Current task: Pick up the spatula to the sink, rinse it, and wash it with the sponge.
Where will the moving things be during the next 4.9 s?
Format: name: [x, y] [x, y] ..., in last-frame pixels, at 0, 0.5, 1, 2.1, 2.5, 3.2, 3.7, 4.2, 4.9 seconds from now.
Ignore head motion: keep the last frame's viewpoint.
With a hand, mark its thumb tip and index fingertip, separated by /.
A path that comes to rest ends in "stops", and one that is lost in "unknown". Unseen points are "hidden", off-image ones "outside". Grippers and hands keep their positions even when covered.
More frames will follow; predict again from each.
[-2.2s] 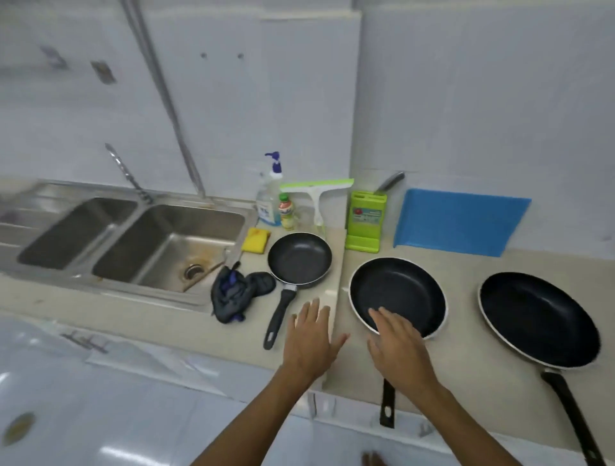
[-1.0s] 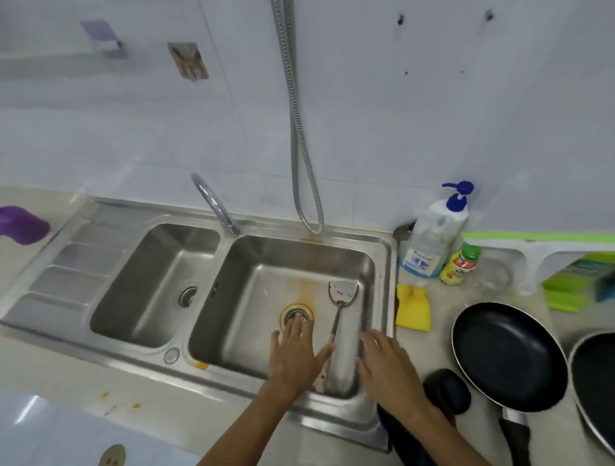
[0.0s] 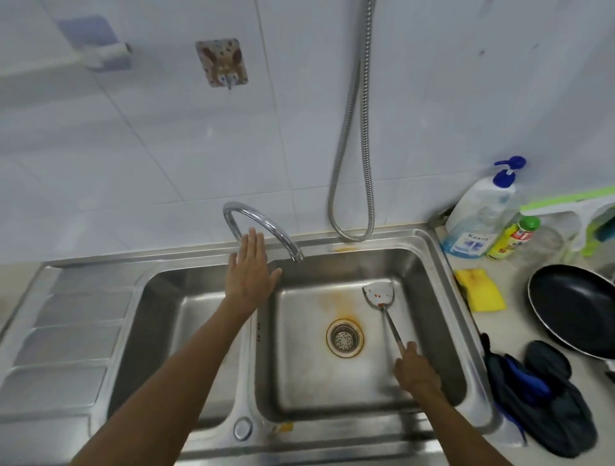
metal spatula with wooden handle: [395, 333] [355, 337] [337, 340] [332, 340] [335, 347] [351, 328] [360, 326] [374, 339] [371, 346]
yellow sponge: [480, 290] [480, 290] [480, 290] [480, 290] [480, 290] [480, 290] [480, 290] [480, 290] [369, 287]
left hand: [281, 266]/[256, 231] [282, 271]/[257, 240] [280, 278]/[254, 247] [286, 277]/[261, 243] [293, 288]/[270, 261] [365, 338]/[372, 356] [375, 337]/[382, 355] [385, 338]/[392, 351] [380, 348]/[385, 364]
right hand: [401, 359]/[407, 351] [373, 371]/[369, 358] [350, 371]/[348, 352] [348, 367]/[346, 356] [351, 364]/[347, 354] [368, 363]/[362, 353] [378, 360]/[374, 352] [402, 352]/[400, 341] [375, 293]/[370, 285]

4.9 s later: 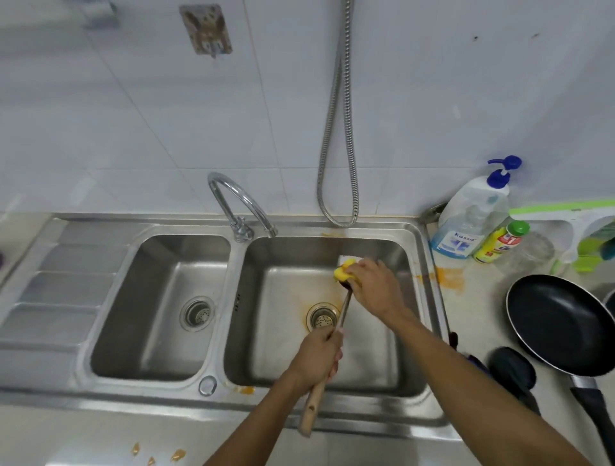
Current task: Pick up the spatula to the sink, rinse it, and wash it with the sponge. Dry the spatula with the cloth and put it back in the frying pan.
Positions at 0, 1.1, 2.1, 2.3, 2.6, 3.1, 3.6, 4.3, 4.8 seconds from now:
metal spatula with wooden handle: [337, 329] [297, 313] [308, 321] [307, 320] [306, 321] [301, 319] [317, 324] [319, 329] [305, 344]
yellow sponge: [346, 272] [344, 280] [349, 277] [332, 279] [325, 282] [341, 303] [433, 275] [457, 298] [457, 298]
dark grey and blue cloth: [504, 375] [504, 375] [504, 375] [504, 375] [504, 375] [504, 375] [504, 375] [504, 375] [455, 406]
left hand: [341, 330]/[342, 345] [295, 329]/[292, 318] [295, 339]/[298, 322] [298, 339]/[299, 323] [297, 340]/[295, 326] [304, 320]/[308, 339] [316, 325]/[325, 346] [321, 327]/[327, 348] [309, 341]/[316, 362]
right hand: [350, 279]/[347, 270] [349, 281]/[348, 277] [354, 280]/[344, 278] [337, 279]/[332, 277] [333, 286]/[326, 284] [345, 296]/[337, 291] [438, 287]/[432, 272] [462, 344]/[482, 321] [452, 390]/[468, 376]

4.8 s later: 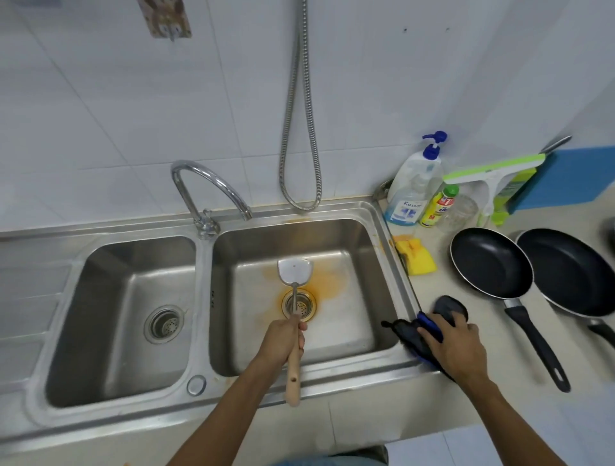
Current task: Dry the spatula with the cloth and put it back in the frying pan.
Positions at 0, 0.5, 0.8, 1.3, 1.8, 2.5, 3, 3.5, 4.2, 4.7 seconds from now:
metal spatula with wooden handle: [294, 317] [299, 314] [289, 307] [301, 310] [288, 301] [290, 301] [288, 299] [282, 286] [299, 291] [290, 296]
dark grey and blue cloth: [432, 331] [295, 260] [288, 252] [319, 249] [325, 243] [315, 251] [323, 249] [303, 246] [319, 239] [403, 271]
left hand: [297, 314]/[307, 332] [306, 309]/[310, 321] [297, 305]/[296, 324] [308, 312]/[309, 318] [289, 308]/[287, 313] [293, 303]/[287, 309] [291, 303]/[283, 306] [286, 285]/[279, 292] [298, 278]/[306, 293] [289, 287]/[298, 299]
right hand: [423, 332]/[433, 318] [299, 254]/[304, 244] [294, 258]/[297, 248] [321, 230]/[325, 232] [327, 219]/[330, 219] [321, 228]/[328, 231] [321, 226]/[328, 232] [302, 227]/[310, 225] [327, 234]/[334, 227] [406, 253]/[414, 251]

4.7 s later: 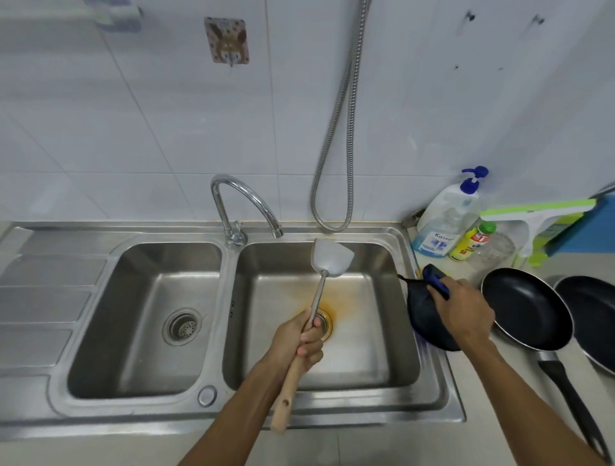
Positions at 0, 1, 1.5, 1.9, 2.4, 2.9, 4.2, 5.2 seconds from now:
metal spatula with wooden handle: [310, 320] [328, 332] [322, 341] [319, 323] [384, 334] outside outside outside
dark grey and blue cloth: [430, 307] [464, 356] [463, 356] [477, 371] [477, 371] [477, 371] hidden hidden
left hand: [310, 310]/[319, 324] [332, 315]/[334, 336] [327, 323]/[330, 346] [325, 318]/[332, 334] [383, 335]/[394, 351] outside outside outside
right hand: [433, 288]/[442, 286] [452, 364]/[471, 343] [451, 365]/[471, 346] [357, 351]/[359, 342] [418, 391]/[406, 371] outside outside outside

